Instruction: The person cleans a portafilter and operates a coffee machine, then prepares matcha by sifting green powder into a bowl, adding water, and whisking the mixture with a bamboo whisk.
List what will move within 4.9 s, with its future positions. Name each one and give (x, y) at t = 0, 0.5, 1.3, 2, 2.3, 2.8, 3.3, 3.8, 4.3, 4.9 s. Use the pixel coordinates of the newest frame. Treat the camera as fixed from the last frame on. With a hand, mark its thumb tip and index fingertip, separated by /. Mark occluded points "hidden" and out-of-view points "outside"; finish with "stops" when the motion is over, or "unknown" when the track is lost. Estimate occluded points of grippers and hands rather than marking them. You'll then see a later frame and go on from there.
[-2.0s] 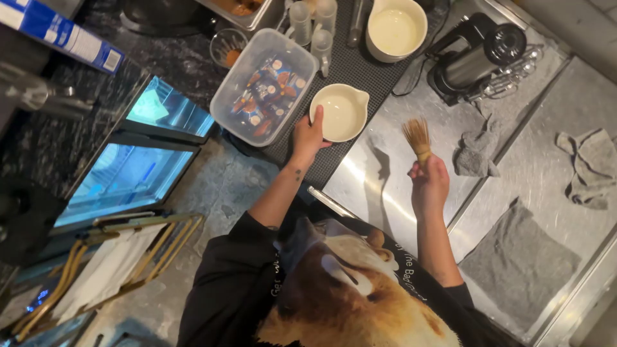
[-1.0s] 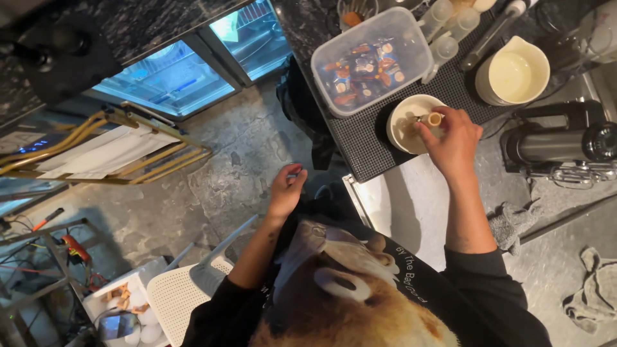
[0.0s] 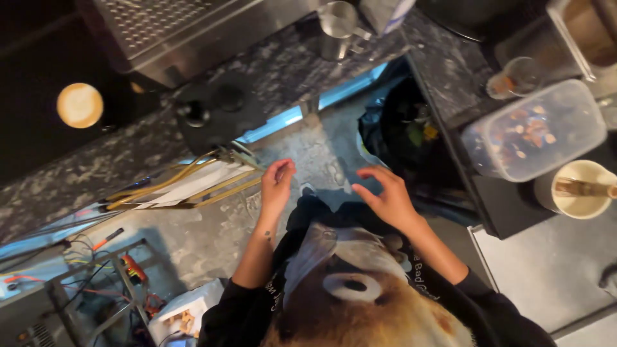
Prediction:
black-handled portafilter: hidden outside outside (267, 13) (332, 42) (419, 74) outside outside outside (603, 38)
left hand: (293, 165)/(289, 159) (246, 162)/(242, 158) (235, 115)/(239, 113) (206, 4)/(205, 3) outside outside outside (564, 6)/(535, 20) outside/(531, 16) outside/(534, 15)
right hand: (354, 187)/(358, 173) outside outside (254, 98)/(261, 90) (306, 119)/(314, 115) (381, 139)/(379, 144) (568, 110)/(551, 118) outside (579, 72)/outside (569, 80)/outside

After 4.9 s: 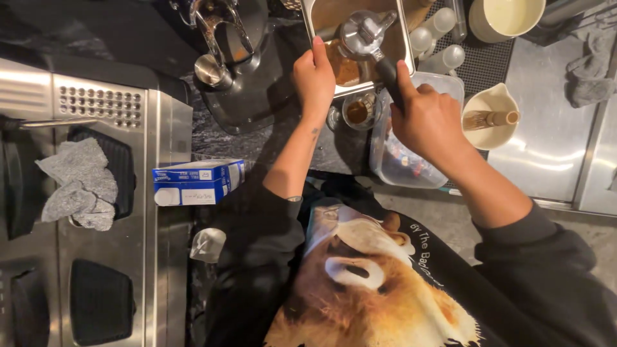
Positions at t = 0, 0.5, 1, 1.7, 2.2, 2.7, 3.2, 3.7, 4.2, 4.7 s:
black-handled portafilter: (379, 58) (387, 54) (393, 56) (408, 37) (376, 39) (381, 47) stops
left hand: (316, 39)/(315, 73) (317, 43)/(319, 74) (317, 41)/(322, 73) (315, 42)/(314, 77) (315, 41)/(313, 76) (334, 69)/(319, 91) (342, 178)/(345, 165) (341, 190)/(356, 203) (295, 226)/(311, 227) (216, 328)/(228, 325)
right hand: (394, 107)/(403, 61) (402, 106)/(409, 53) (411, 96)/(400, 68) (408, 89)/(426, 43) (381, 90)/(397, 44) (393, 111)/(418, 69) (586, 113)/(598, 101) (524, 114)/(538, 103) (417, 179)/(415, 171) (239, 309)/(235, 300)

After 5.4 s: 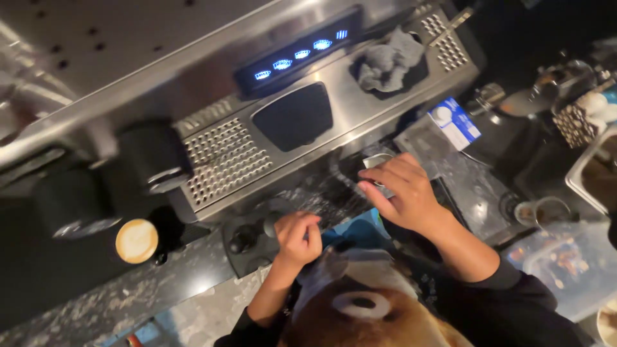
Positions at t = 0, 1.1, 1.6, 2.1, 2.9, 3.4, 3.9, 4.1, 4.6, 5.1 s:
small glass measuring cup with wooden handle: hidden (340, 90) (233, 142) (231, 135) (228, 122) (227, 120) (225, 121) (225, 120) (225, 120) (232, 133)
left hand: (312, 216)/(319, 221) (234, 255)/(235, 259) (176, 163)/(190, 144) (218, 152)/(159, 194) (155, 144)/(160, 159) (150, 146)/(160, 159) (153, 147)/(161, 155) stops
right hand: (358, 184)/(359, 177) (364, 98)/(378, 94) (259, 159)/(253, 155) (235, 153)/(230, 151) (240, 147)/(239, 138) (239, 149)/(238, 140) (238, 148)/(237, 141) (238, 147)/(237, 140) (237, 146)/(235, 139) (251, 155)/(247, 150)

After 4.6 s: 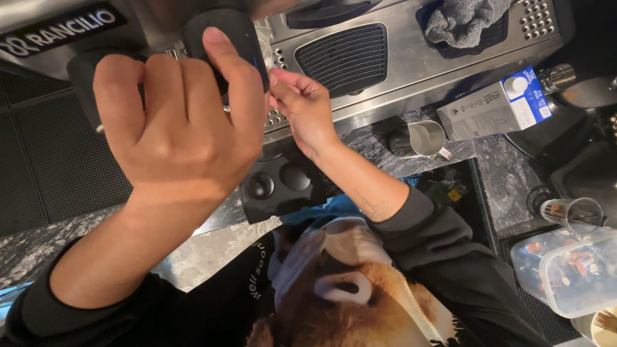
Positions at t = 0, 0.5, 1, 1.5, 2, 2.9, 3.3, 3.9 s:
small glass measuring cup with wooden handle: (263, 46) (269, 64) (291, 99) (288, 94) (296, 98) outside outside outside
left hand: (203, 37)/(214, 55) (210, 34)/(217, 48) (288, 100)/(279, 77) (357, 159)/(335, 129) (353, 178)/(344, 169) outside outside outside
right hand: (272, 81)/(269, 73) (285, 94)/(281, 88) (312, 122)/(305, 115) (307, 126)/(306, 114) (308, 124)/(306, 121) outside outside outside

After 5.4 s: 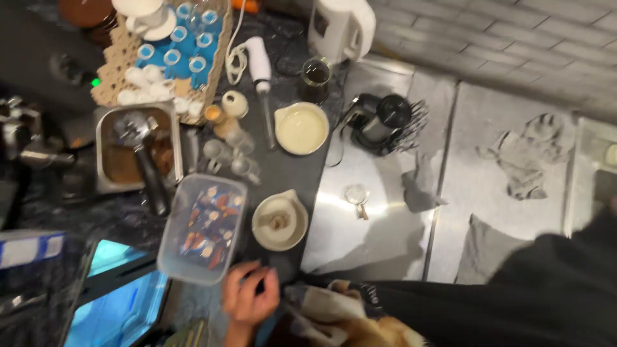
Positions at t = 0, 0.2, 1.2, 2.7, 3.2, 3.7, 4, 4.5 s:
bamboo matcha whisk: (277, 222) (277, 222) (277, 222) (271, 224) (409, 205) (303, 120) (304, 121) (302, 130)
steel matcha canister: hidden (541, 180) (342, 265) (340, 256) stops
round steel canister lid: hidden (547, 172) (348, 265) (347, 259) stops
left hand: (271, 272)/(265, 271) (289, 296)/(283, 286) (336, 297)/(319, 245) (291, 279)/(285, 270) (278, 273)/(274, 268) (269, 265)/(267, 260) (266, 263)/(264, 258) (265, 261)/(263, 256)
right hand: (527, 182)/(582, 148) (462, 230)/(505, 201) (330, 299)/(361, 248) (272, 236)/(274, 217) (397, 223)/(408, 217) (298, 123)/(309, 117) (297, 130)/(307, 111) (296, 138)/(304, 125)

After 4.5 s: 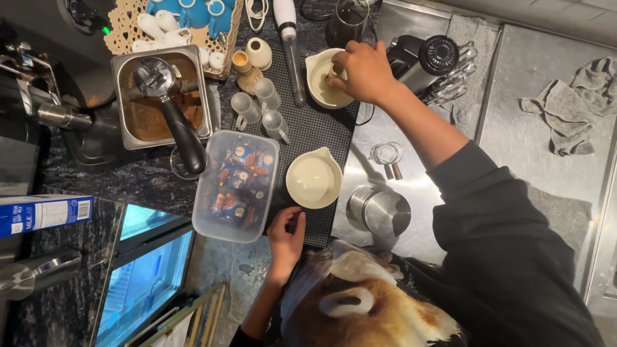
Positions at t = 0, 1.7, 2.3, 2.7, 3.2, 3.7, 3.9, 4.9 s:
steel matcha canister: (374, 209) (374, 209) (374, 209) (374, 209) (374, 209) (367, 208) (369, 213) (386, 279)
round steel canister lid: (388, 213) (388, 213) (388, 213) (388, 213) (388, 213) (376, 209) (379, 215) (437, 289)
left hand: (300, 215)/(299, 211) (297, 212)/(293, 206) (301, 219)/(283, 204) (308, 228)/(300, 218) (322, 226)/(317, 219) (353, 275)/(348, 265) (370, 265)/(354, 222) (369, 246)/(378, 246)
right hand: (331, 84)/(339, 69) (360, 258)/(356, 236) (331, 206)/(324, 200) (326, 201)/(328, 200) (330, 208)/(339, 203) (362, 231)/(381, 182) (363, 233)/(387, 190) (441, 280)/(425, 269)

